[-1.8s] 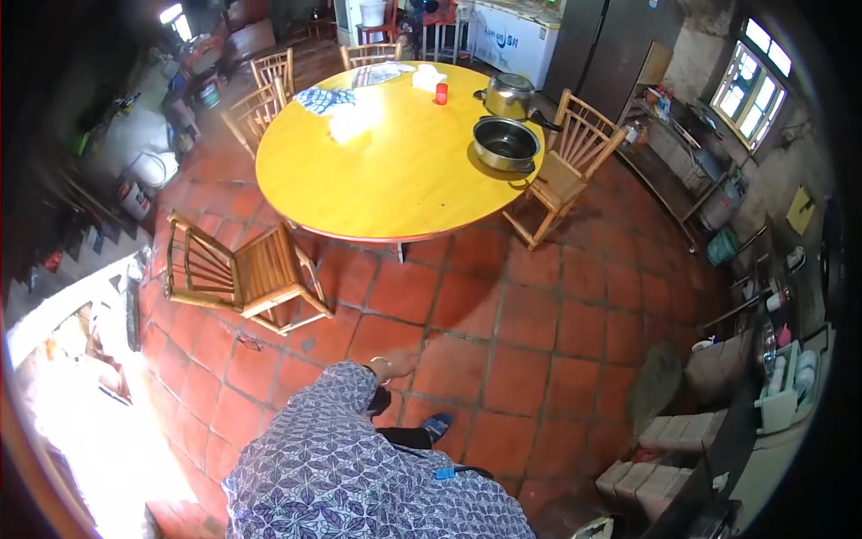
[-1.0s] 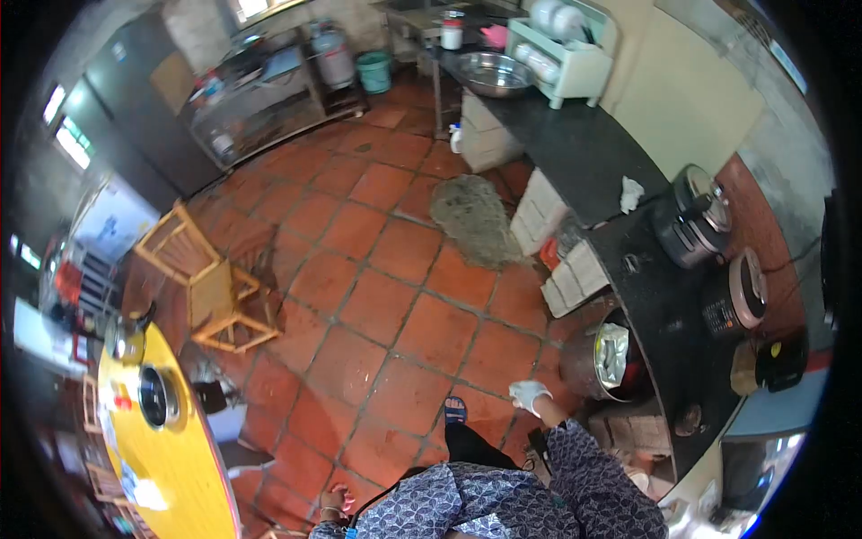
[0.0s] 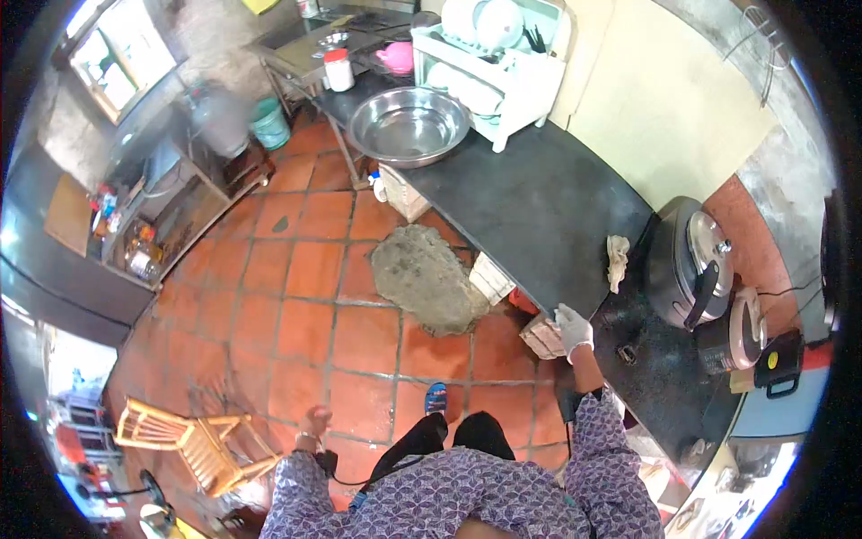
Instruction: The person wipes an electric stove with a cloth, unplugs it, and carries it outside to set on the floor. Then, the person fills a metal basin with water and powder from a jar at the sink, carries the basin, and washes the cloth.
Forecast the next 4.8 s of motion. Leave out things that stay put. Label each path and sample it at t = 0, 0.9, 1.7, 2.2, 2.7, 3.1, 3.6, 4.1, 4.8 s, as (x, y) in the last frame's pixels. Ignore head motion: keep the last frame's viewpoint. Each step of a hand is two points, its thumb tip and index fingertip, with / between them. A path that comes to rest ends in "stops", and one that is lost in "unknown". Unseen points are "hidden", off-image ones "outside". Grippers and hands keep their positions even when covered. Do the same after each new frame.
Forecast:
off-white cloth: (617, 260) (584, 207) (559, 285) (559, 270) (565, 281) (561, 280) (514, 257) (302, 151) (247, 171)
left hand: (313, 404)/(321, 404) (382, 228)/(381, 224) (360, 166)/(368, 177) (335, 254)/(335, 255) (398, 154)/(399, 147) (413, 163)/(420, 160) (348, 174)/(348, 161) (274, 187)/(278, 177) (239, 179)/(238, 175)
right hand: (559, 309)/(558, 305) (581, 207)/(575, 203) (552, 282)/(559, 277) (551, 264)/(557, 258) (556, 282)/(557, 267) (554, 270)/(557, 264) (510, 251)/(511, 248) (304, 143)/(298, 143) (241, 168)/(237, 170)

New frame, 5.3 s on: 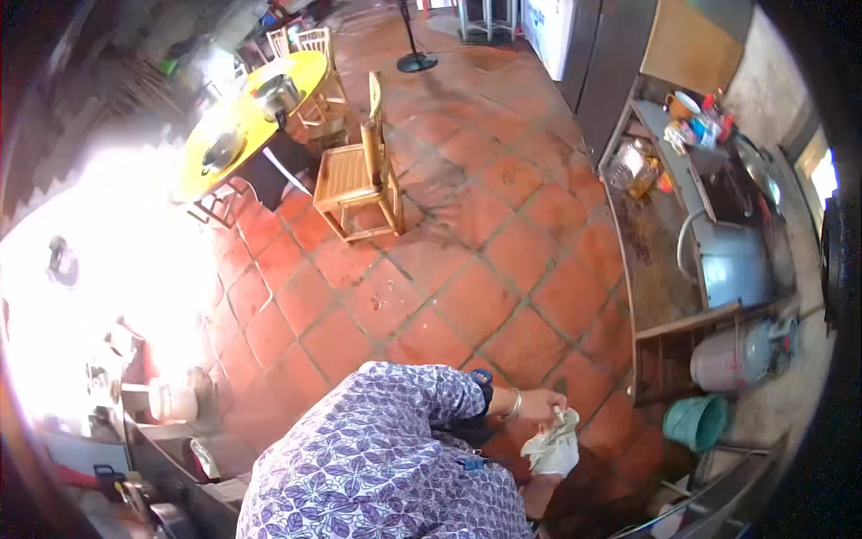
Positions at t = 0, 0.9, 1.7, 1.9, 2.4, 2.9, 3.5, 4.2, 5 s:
off-white cloth: (551, 438) (523, 357) (470, 351) (461, 326) (436, 296) (374, 315) (288, 301) (203, 294) (147, 283)
left hand: (555, 423)/(563, 413) (524, 356)/(520, 340) (468, 333)/(476, 325) (451, 309)/(464, 299) (424, 288)/(436, 270) (367, 312)/(370, 300) (277, 301)/(278, 295) (194, 305)/(195, 300) (142, 287)/(146, 287)
right hand: (561, 424)/(566, 410) (524, 353)/(519, 340) (485, 337)/(472, 336) (474, 321)/(467, 319) (431, 283)/(429, 284) (369, 301)/(369, 303) (295, 287)/(294, 282) (203, 281)/(206, 284) (151, 284)/(152, 283)

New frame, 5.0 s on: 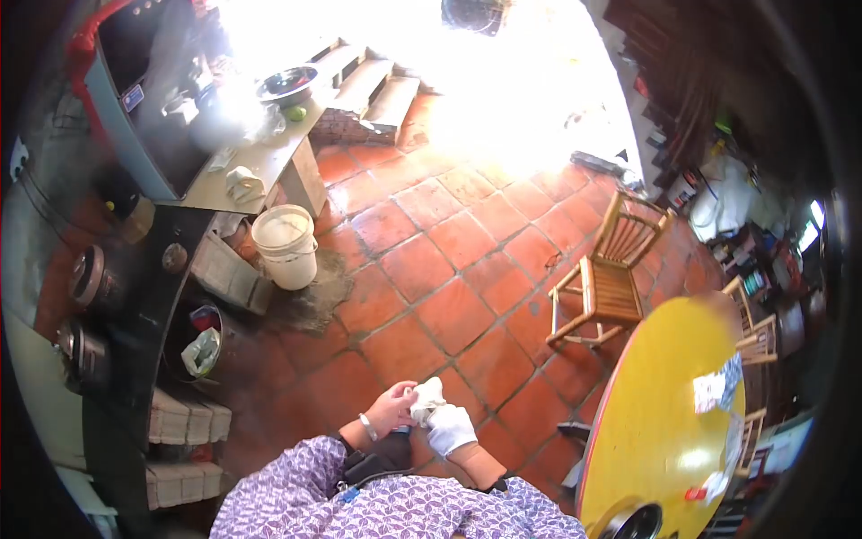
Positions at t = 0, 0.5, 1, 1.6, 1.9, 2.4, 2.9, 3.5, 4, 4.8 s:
off-white cloth: (427, 402) (474, 254) (480, 171) (447, 110) (435, 98) (420, 102) (411, 104) (420, 112) (425, 120) (451, 123)
large steel basin: (288, 84) (288, 84) (288, 84) (288, 84) (288, 84) (289, 84) (314, 70) (365, 110) (375, 143) (379, 144)
left hand: (415, 391)/(421, 386) (468, 250)/(468, 243) (480, 162)/(481, 157) (440, 103)/(439, 101) (374, 85)/(371, 86) (299, 89)/(302, 93) (329, 85)/(327, 87) (375, 136)/(377, 137) (380, 173)/(380, 180) (390, 176)/(387, 178)
right hand: (423, 422)/(426, 417) (490, 274)/(489, 264) (480, 156)/(471, 163) (444, 106)/(438, 109) (431, 97)/(425, 98) (414, 102)/(412, 102) (405, 103)/(402, 106) (414, 111)/(411, 114) (421, 118)/(418, 122) (449, 124)/(449, 126)

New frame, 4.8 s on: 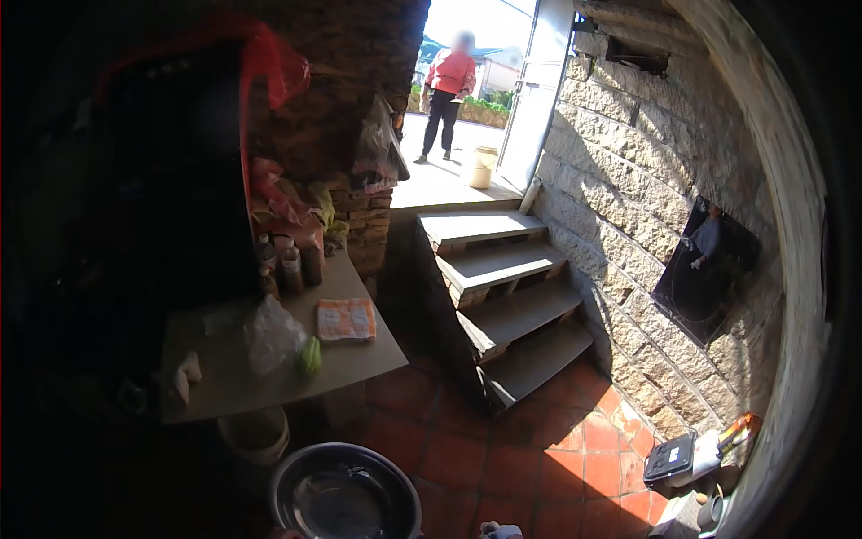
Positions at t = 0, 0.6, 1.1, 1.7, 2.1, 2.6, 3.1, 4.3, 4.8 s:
off-white cloth: (490, 530) (496, 526) (496, 526) (491, 526) (492, 525) (494, 518) (499, 512) hidden (280, 507)
large steel basin: (345, 497) (355, 499) (359, 498) (360, 499) (362, 500) (365, 500) (371, 509) outside outside
left hand: outside/(295, 536) (305, 530)/(304, 531) (309, 526)/(308, 526) (311, 525)/(310, 524) (315, 530)/(313, 528) (322, 535)/(319, 533) outside outside unknown
right hand: (486, 528)/(482, 531) (492, 526)/(492, 532) (493, 522)/(491, 526) (488, 524)/(487, 528) (486, 525)/(486, 530) (491, 515)/(491, 521) (497, 509)/(498, 514) (380, 529)/(383, 530) (262, 501)/(265, 501)

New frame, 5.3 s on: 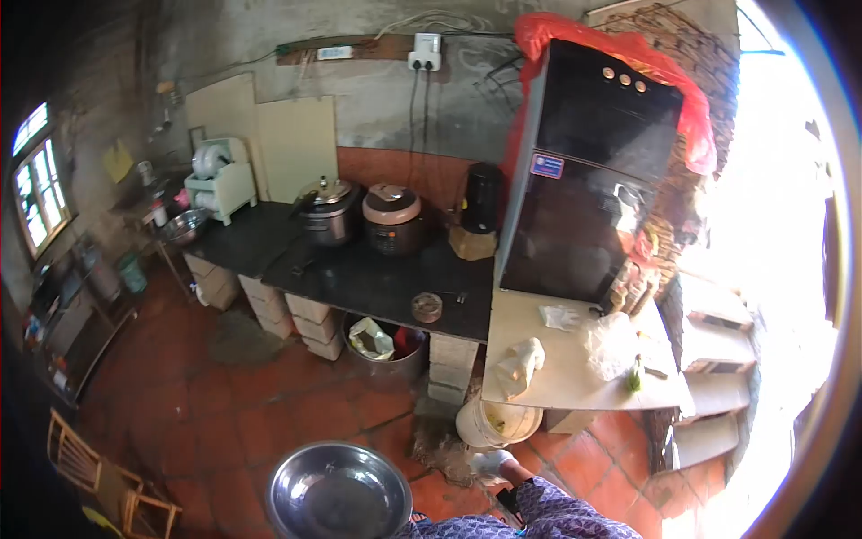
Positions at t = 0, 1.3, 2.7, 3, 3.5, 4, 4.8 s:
off-white cloth: (481, 468) hidden (205, 323) (149, 282) (124, 239) (130, 215) (142, 212)
large steel basin: (339, 496) (254, 474) (133, 356) (118, 331) (106, 269) (113, 209) (142, 206)
left hand: (313, 536)/outside (226, 505)/(230, 506) (116, 360)/(118, 361) (103, 331)/(105, 333) (91, 274)/(92, 275) (102, 216)/(103, 217) (130, 204)/(131, 206)
right hand: (477, 458)/(474, 461) (411, 453)/(417, 461) (202, 321)/(205, 324) (149, 278)/(147, 283) (125, 235)/(124, 238) (130, 213)/(132, 212) (141, 211)/(145, 210)

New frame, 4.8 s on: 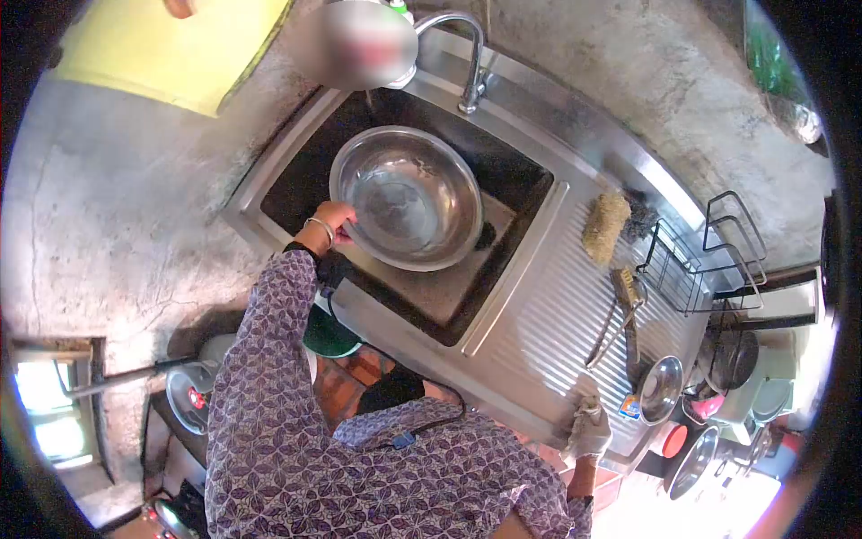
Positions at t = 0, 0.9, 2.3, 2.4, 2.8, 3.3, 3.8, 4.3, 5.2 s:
off-white cloth: (580, 407) (584, 409) (589, 403) (589, 399) (590, 405) (586, 404) (600, 409) (597, 425) (597, 425)
large steel basin: (405, 198) (388, 201) stops
left hand: (354, 213)/(353, 212) (503, 96)/(481, 64) (396, 73)/(393, 78) (398, 76)/(394, 80) (394, 116)/(387, 117) (371, 102)/(366, 100) (379, 105)/(391, 99) (402, 84)/(400, 84) (420, 229)/(419, 223)
right hand: (583, 412)/(590, 397) (589, 401)/(595, 396) (593, 400)/(601, 391) (593, 401)/(602, 392) (595, 402)/(604, 391) (596, 412)/(614, 397) (606, 421)/(618, 414) (676, 443)/(690, 441) (676, 426)/(697, 422)

